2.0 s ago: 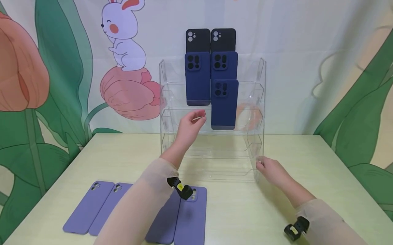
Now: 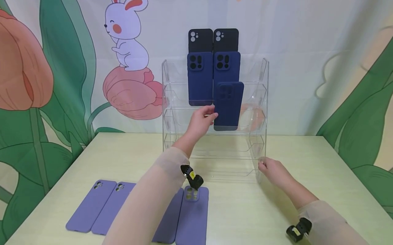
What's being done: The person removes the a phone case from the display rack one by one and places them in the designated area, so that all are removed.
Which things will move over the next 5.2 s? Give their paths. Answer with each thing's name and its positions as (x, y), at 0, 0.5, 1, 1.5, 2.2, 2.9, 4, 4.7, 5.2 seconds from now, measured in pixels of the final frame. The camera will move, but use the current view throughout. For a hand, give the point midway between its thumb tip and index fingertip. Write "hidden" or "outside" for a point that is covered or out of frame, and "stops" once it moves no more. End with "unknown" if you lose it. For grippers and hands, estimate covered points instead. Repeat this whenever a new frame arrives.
navy blue phone case: (228, 106) (225, 99) (223, 99) (222, 110) (222, 130) (222, 148) (225, 188) (224, 203) (224, 213)
left hand: (215, 111) (213, 107) (211, 108) (212, 118) (210, 134) (210, 149) (212, 184) (213, 197) (215, 202)

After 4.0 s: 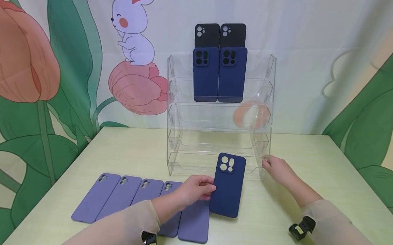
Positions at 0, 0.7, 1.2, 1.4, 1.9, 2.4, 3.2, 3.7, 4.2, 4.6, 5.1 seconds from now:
navy blue phone case: (228, 185) (227, 200) (227, 209) (227, 211) (227, 212) (228, 214) (224, 214) stops
left hand: (215, 181) (217, 194) (218, 199) (217, 198) (213, 196) (223, 224) (218, 203) (203, 133) (200, 104) (197, 92) (196, 83)

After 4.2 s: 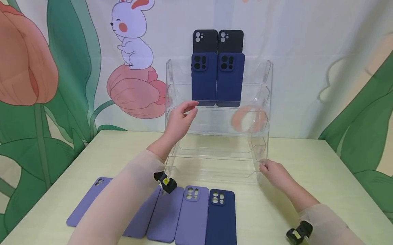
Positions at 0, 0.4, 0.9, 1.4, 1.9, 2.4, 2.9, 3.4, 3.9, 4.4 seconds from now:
navy blue phone case: (204, 79) (204, 79) (204, 79) (204, 79) (205, 79) (202, 72) (203, 82) (208, 102) (217, 135) (224, 159)
left hand: (198, 107) (196, 95) (194, 87) (194, 87) (195, 88) (194, 84) (196, 94) (199, 112) (207, 139) (212, 161)

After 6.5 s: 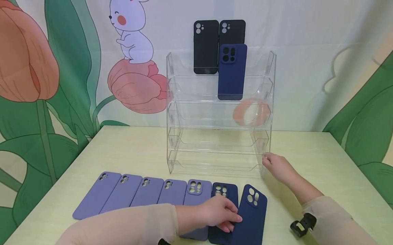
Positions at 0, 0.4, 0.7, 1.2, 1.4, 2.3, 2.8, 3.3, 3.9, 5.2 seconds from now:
navy blue phone case: (249, 217) (255, 217) (257, 215) (256, 217) (257, 218) (255, 216) stops
left hand: (238, 212) (243, 208) (240, 203) (240, 208) (245, 213) (245, 233) (240, 206) (211, 174) (170, 143) (175, 151)
right hand: (259, 153) (258, 153) (258, 153) (258, 154) (258, 154) (258, 153) (258, 154) (259, 158) (257, 153) (247, 88)

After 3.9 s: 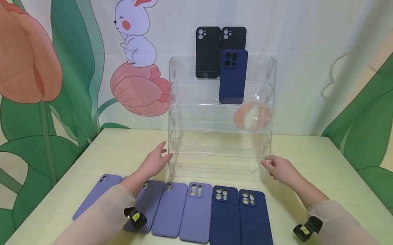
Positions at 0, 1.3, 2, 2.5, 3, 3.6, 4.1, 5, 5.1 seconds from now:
navy blue phone case: (233, 77) (233, 77) (233, 77) (232, 76) (238, 68) (244, 77) (244, 88) (243, 105) (243, 107)
left hand: (171, 145) (176, 154) stops
right hand: (257, 156) (248, 92) (242, 83) (240, 85) (243, 80) (247, 88) (249, 97) (249, 112) (248, 114)

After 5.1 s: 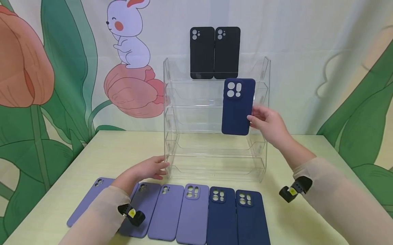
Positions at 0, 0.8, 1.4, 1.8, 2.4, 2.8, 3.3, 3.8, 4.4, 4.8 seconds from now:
navy blue phone case: (238, 107) (240, 120) (246, 130) (250, 135) (261, 151) (267, 158) (274, 167) (282, 182) (291, 200) (291, 208)
right hand: (243, 114) (245, 126) (252, 133) (256, 139) (266, 153) (272, 159) (279, 168) (289, 181) (296, 196) (296, 203)

